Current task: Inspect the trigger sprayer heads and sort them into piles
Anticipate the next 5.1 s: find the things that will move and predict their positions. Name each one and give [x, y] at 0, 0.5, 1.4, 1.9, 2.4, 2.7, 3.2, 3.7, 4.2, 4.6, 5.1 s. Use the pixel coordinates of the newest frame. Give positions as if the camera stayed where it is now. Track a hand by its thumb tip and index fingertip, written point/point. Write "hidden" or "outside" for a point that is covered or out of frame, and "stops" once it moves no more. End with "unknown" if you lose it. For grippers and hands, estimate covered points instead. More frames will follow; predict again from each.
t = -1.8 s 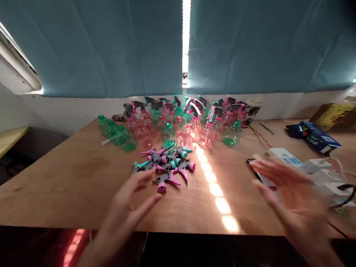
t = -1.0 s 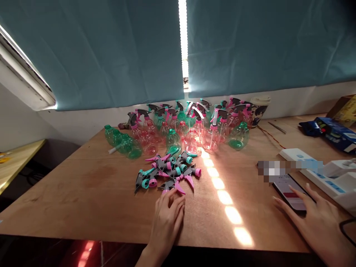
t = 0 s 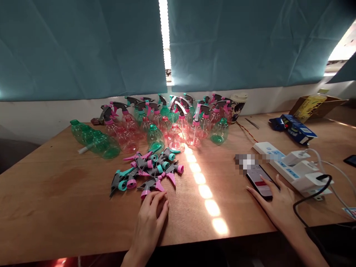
pink and grey trigger sprayer head: [150, 185] [150, 185] [150, 185] [135, 195] [127, 191] [158, 184] [177, 181] [175, 182] [177, 181] [179, 182] [180, 181]
pink and grey trigger sprayer head: [172, 169] [172, 169] [172, 169] [155, 184] [153, 183] [153, 182] [155, 179] [156, 176] stops
left hand: [166, 201]/[167, 193] [159, 200]/[159, 195] [152, 198]/[149, 182] [133, 207]/[134, 193] [128, 196]/[125, 183] [159, 173]/[159, 174] [179, 181]/[179, 172] [179, 184]/[182, 176] [180, 184]/[182, 176] [179, 185]/[185, 177] [180, 183]/[187, 173]
right hand: [251, 190]/[261, 178] [253, 189]/[267, 175] [176, 205]/[177, 178] [149, 209]/[154, 175] [151, 185]/[153, 168] [177, 165]/[177, 170] [180, 181]/[180, 180] [189, 178]/[183, 175] [184, 185]/[184, 184] [181, 185]/[188, 181] [182, 185]/[188, 175]

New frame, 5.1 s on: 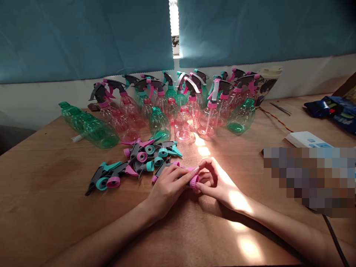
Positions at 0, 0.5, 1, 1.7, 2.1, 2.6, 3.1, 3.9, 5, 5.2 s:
left hand: [190, 182]/[200, 170] [191, 183]/[200, 172] [191, 183]/[198, 174] [192, 185]/[196, 174] [194, 182]/[197, 173] [186, 187]/[194, 169] [191, 190]/[197, 174] [191, 189]/[201, 171] [196, 190]/[201, 170] [196, 191]/[200, 171]
right hand: [193, 185]/[200, 171] [193, 187]/[198, 170] [194, 183]/[202, 170] [197, 182]/[204, 170] [198, 182]/[210, 176] [205, 170]/[215, 163] [200, 186]/[201, 184] [203, 188]/[201, 184] [202, 189]/[202, 172] [203, 190]/[203, 175]

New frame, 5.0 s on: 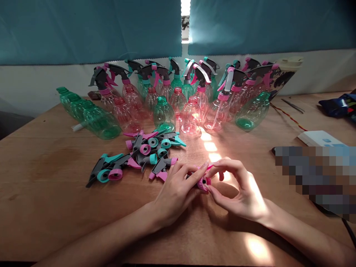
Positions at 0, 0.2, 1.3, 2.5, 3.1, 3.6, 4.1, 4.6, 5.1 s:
pink and grey trigger sprayer head: [201, 183] [201, 182] [197, 180] [221, 153] [234, 145] [239, 142] stops
pink and grey trigger sprayer head: [161, 167] [161, 167] [161, 167] [161, 167] [161, 167] [174, 169] [190, 177] [188, 177] [189, 180]
left hand: [204, 186]/[210, 166] [204, 188]/[209, 167] [205, 189]/[206, 172] [193, 178]/[193, 166] [193, 177]/[196, 174] [180, 171]/[181, 166] [194, 180]/[194, 172] [197, 182]/[195, 171] [194, 183]/[197, 175]
right hand: [210, 186]/[213, 168] [212, 187]/[215, 172] [209, 185]/[219, 165] [224, 161]/[230, 142] [220, 153]/[225, 135] [203, 175]/[205, 165] [209, 179]/[208, 176] [198, 193]/[192, 177] [196, 190]/[194, 181]

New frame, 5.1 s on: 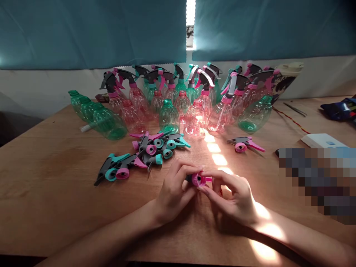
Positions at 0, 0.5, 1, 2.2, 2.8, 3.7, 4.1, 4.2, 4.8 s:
left hand: [200, 182]/[203, 173] [201, 179]/[202, 169] [201, 182]/[205, 172] [204, 186]/[206, 168] [209, 187]/[205, 171] [205, 185]/[205, 170] [205, 186]/[205, 170] stops
right hand: [203, 188]/[200, 179] [203, 192]/[200, 176] [201, 207]/[202, 178] unknown

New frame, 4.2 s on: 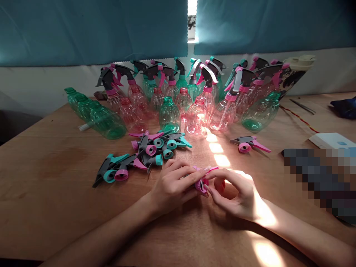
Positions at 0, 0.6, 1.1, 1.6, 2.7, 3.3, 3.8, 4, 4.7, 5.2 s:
pink and grey trigger sprayer head: [200, 184] [201, 182] [202, 181] [203, 181] [200, 179] [199, 178] [195, 177] [205, 187] [269, 161] [253, 160]
left hand: [208, 191]/[208, 172] [209, 192]/[211, 172] [208, 192]/[212, 171] [210, 191]/[213, 173] [205, 185]/[209, 166] [206, 184]/[208, 172] [203, 182]/[202, 169] [208, 192]/[203, 172] [219, 179]/[225, 174] [157, 167]/[155, 155]
right hand: [210, 189]/[206, 181] [209, 189]/[205, 182] [209, 189]/[208, 182] [208, 192]/[205, 183] [208, 186]/[203, 179] [206, 185]/[203, 178] [204, 194]/[202, 173] [199, 200]/[204, 171] [257, 174]/[270, 151] [233, 179]/[225, 178]

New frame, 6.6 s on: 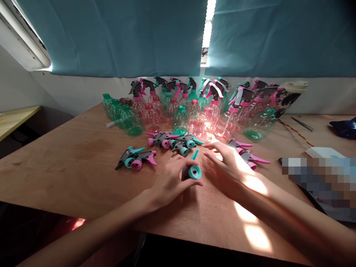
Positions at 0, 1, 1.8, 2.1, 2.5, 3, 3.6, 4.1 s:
teal and grey trigger sprayer head: [191, 171] [193, 173] [201, 168] [193, 170] [193, 171] [195, 169] stops
pink and grey trigger sprayer head: [161, 139] [161, 139] [161, 139] [161, 139] [160, 141] [153, 141] stops
left hand: [202, 184]/[198, 168] [197, 181]/[202, 168] [205, 179]/[207, 164] [183, 149]/[187, 147] [164, 145]/[163, 139] [188, 175]/[187, 157] [201, 172]/[204, 161] [202, 173]/[203, 163]
right hand: [202, 154]/[198, 149] [207, 152]/[207, 152] [204, 179]/[205, 168] [201, 172]/[206, 173] [199, 180]/[206, 173] [202, 180]/[209, 170] [207, 178]/[205, 167] [203, 182]/[201, 169]

